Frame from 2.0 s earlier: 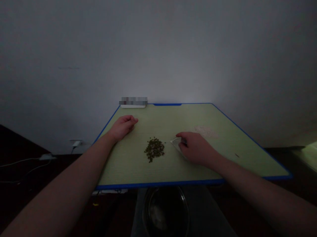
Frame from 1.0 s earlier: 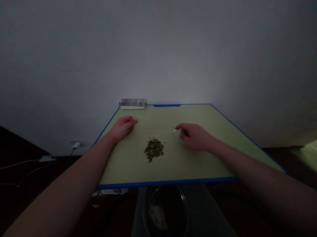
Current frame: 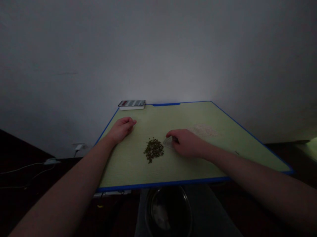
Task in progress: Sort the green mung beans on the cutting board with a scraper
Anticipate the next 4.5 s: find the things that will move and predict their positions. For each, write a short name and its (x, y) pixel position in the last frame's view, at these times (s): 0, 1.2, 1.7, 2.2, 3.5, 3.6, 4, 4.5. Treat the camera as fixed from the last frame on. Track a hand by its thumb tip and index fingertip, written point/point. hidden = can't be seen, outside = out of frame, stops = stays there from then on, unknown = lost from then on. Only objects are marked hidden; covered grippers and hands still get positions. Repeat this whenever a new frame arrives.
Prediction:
small clear plastic scraper: (168, 142) (171, 137) (183, 128) (168, 139) (169, 141) (170, 143) (172, 139) (182, 134)
right hand: (175, 141)/(166, 137) (177, 137)/(170, 133) (185, 128)/(180, 124) (173, 138)/(165, 135) (175, 141)/(166, 137) (176, 142)/(167, 138) (177, 141)/(171, 137) (188, 135)/(182, 131)

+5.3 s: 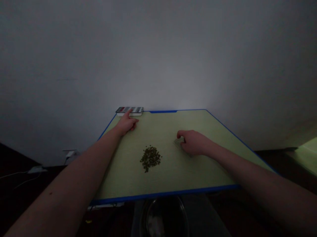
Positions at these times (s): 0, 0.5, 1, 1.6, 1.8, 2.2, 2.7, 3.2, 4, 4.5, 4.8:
small clear plastic scraper: (179, 141) (179, 141) (177, 135) (167, 119) (174, 128) (189, 134) (190, 121) (170, 150) (168, 152) (163, 149) (170, 152)
left hand: (139, 121)/(134, 111) (138, 122)/(135, 115) (133, 130)/(130, 131) stops
right hand: (184, 143)/(179, 139) (184, 143)/(178, 139) (178, 139)/(173, 135) (172, 120)/(168, 120) (177, 127)/(173, 129) (194, 131)/(188, 134) (199, 128)/(190, 122) (178, 152)/(168, 148) (173, 147)/(163, 148) (169, 146)/(160, 148) (175, 148)/(166, 150)

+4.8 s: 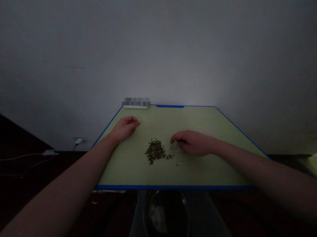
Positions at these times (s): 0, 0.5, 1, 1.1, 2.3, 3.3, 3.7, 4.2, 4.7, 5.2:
right hand: (180, 143)/(170, 144) (184, 150)/(173, 149) (184, 150)/(173, 149) (183, 150)/(172, 149) (182, 149)/(171, 147) (182, 147)/(173, 145) (182, 149)/(172, 146) (178, 150)/(169, 147) (183, 149)/(174, 145) (182, 147)/(175, 142)

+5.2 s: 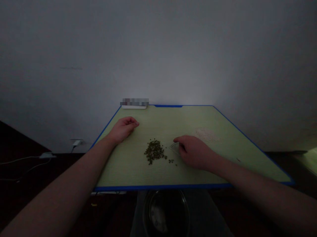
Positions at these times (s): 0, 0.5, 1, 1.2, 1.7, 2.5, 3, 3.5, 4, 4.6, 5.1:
small clear plastic scraper: (175, 146) (169, 150) (175, 145) (172, 144) (184, 130) (185, 128) (163, 135) (170, 148) (173, 144) (171, 142) (170, 146)
right hand: (181, 146)/(173, 142) (175, 150)/(168, 146) (180, 145)/(173, 141) (177, 144)/(171, 140) (189, 129)/(182, 127) (189, 130)/(184, 126) (169, 133)/(160, 135) (176, 148)/(168, 145) (179, 145)/(172, 143) (178, 142)/(172, 139) (177, 147)/(170, 144)

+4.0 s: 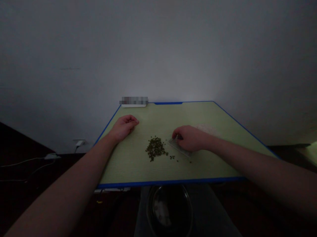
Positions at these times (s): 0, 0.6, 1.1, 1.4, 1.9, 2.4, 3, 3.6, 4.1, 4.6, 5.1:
small clear plastic scraper: (174, 141) (172, 138) (171, 143) (177, 137) (163, 135) (180, 146) (181, 149) (180, 144) (179, 150) (181, 145) (177, 140)
right hand: (180, 141)/(173, 139) (179, 138)/(173, 136) (178, 143)/(171, 141) (182, 137)/(177, 134) (167, 132)/(160, 133) (182, 142)/(175, 143) (185, 146)/(177, 146) (184, 142)/(176, 142) (184, 147)/(176, 148) (188, 144)/(181, 142) (184, 139)/(177, 138)

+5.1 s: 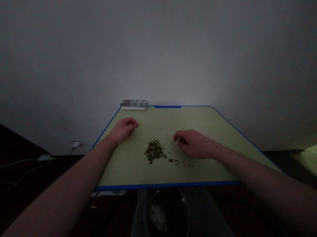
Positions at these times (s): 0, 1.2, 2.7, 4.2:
small clear plastic scraper: (176, 143) (174, 145) (178, 170) (170, 178)
right hand: (182, 143)/(176, 141) (176, 144)/(168, 146) (182, 169)/(179, 168) (175, 174)/(167, 175)

